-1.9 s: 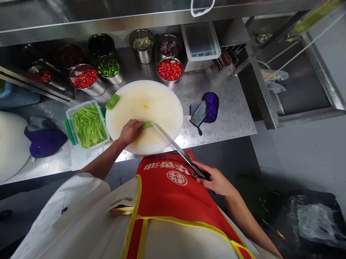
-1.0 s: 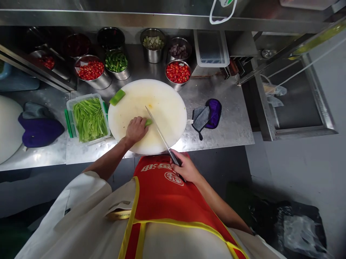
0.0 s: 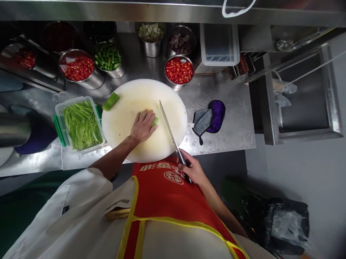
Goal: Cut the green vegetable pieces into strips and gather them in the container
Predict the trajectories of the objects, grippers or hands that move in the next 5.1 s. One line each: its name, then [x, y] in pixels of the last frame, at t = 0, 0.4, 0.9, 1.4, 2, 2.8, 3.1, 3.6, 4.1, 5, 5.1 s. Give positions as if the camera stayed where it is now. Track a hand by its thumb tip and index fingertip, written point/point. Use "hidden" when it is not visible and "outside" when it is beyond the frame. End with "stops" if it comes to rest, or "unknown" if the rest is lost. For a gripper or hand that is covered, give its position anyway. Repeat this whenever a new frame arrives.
steel cleaver with black handle: [171, 134] [172, 132] [174, 129] [174, 127] [175, 120] [162, 118] [162, 120] [158, 120] [156, 118] stops
left hand: [157, 126]/[156, 114] [157, 131]/[155, 118] [156, 127]/[151, 115] [160, 127]/[149, 115] [160, 121]/[148, 114] [145, 128]/[150, 123] [146, 127]/[150, 122] [145, 127]/[151, 122] [146, 127]/[152, 122] [147, 127]/[150, 125] [147, 127]/[150, 125]
right hand: [178, 165]/[176, 148] [184, 161]/[179, 146] [192, 152]/[183, 139] [192, 151]/[182, 139] [188, 142]/[186, 137] [183, 131]/[181, 130] [182, 132]/[180, 131] [178, 130]/[177, 129] [176, 130]/[174, 129] [173, 131]/[172, 129] [173, 132]/[172, 130]

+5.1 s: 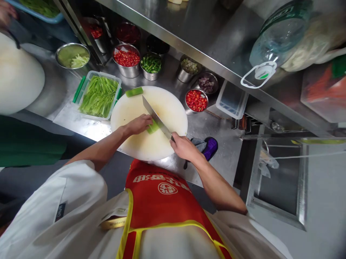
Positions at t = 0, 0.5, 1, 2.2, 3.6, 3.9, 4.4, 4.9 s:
steel cleaver with black handle: [160, 122] [157, 122] [157, 124] [157, 127] [152, 127] stops
left hand: [149, 127]/[153, 126] [150, 127]/[151, 129] [151, 127]/[152, 128] [150, 129]/[151, 129] [148, 130]/[150, 130] [148, 130]/[150, 130] [148, 130]/[149, 131] [147, 130]/[147, 132]
right hand: [169, 140]/[169, 139] [168, 140]/[168, 139] [168, 142]/[167, 141] [165, 144]/[165, 143] [163, 146]/[163, 145] stops

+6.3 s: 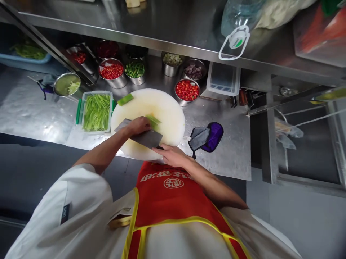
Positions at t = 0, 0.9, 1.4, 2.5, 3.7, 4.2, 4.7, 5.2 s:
steel cleaver with black handle: [145, 137] [164, 126] [153, 135] [152, 138] [150, 133] [146, 129] [152, 135] [145, 128]
green vegetable piece: [153, 122] [159, 114] stops
green vegetable piece: [125, 99] [138, 125] [141, 127] [142, 126] stops
left hand: [152, 128]/[149, 129] [135, 124]/[141, 122] [141, 133]/[145, 131] [142, 134]/[144, 135] [145, 134]/[148, 132] stops
right hand: [164, 156]/[152, 149] [178, 150]/[172, 137] [165, 150]/[161, 147] [165, 157]/[162, 154] [162, 150]/[160, 147] [159, 146]/[157, 144] [164, 152]/[161, 148] [159, 146]/[157, 144]

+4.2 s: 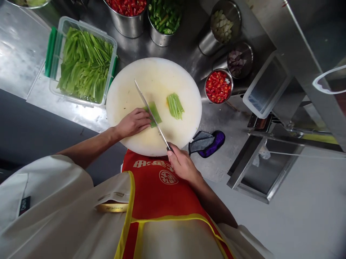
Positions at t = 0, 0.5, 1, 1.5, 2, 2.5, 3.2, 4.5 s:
steel cleaver with black handle: [155, 121] [158, 129] [154, 120] [156, 127] [155, 122] [157, 129] [153, 121] [152, 121]
right hand: [167, 151]/[162, 143] [169, 157]/[165, 148] [167, 151]/[162, 143] [167, 155]/[163, 147] [166, 151]/[161, 144] [168, 158]/[164, 150] [165, 151]/[160, 145] [164, 149]/[160, 143]

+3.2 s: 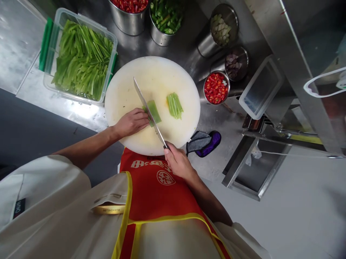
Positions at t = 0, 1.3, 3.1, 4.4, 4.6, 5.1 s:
steel cleaver with black handle: [153, 120] [152, 120] hidden [155, 119] [149, 127] [141, 134]
left hand: [149, 124]/[153, 123] [147, 123]/[151, 123] [147, 124]/[151, 123] [142, 117]/[145, 114] [127, 105]/[129, 99] [146, 119]/[149, 117]

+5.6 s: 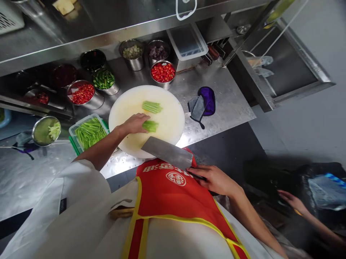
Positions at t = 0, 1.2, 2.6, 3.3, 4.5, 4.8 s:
steel cleaver with black handle: [172, 155] [173, 141] [170, 137] [169, 138] [164, 141] [163, 138]
left hand: [147, 131]/[150, 120] [144, 128]/[143, 123] [146, 132]/[144, 128] [145, 130]/[145, 121] [129, 123]/[139, 123] [140, 123]/[140, 121]
right hand: [201, 179]/[185, 170] [182, 165]/[178, 151] [181, 162]/[177, 149] [181, 163]/[176, 150] [178, 164]/[171, 149] [178, 163]/[171, 148]

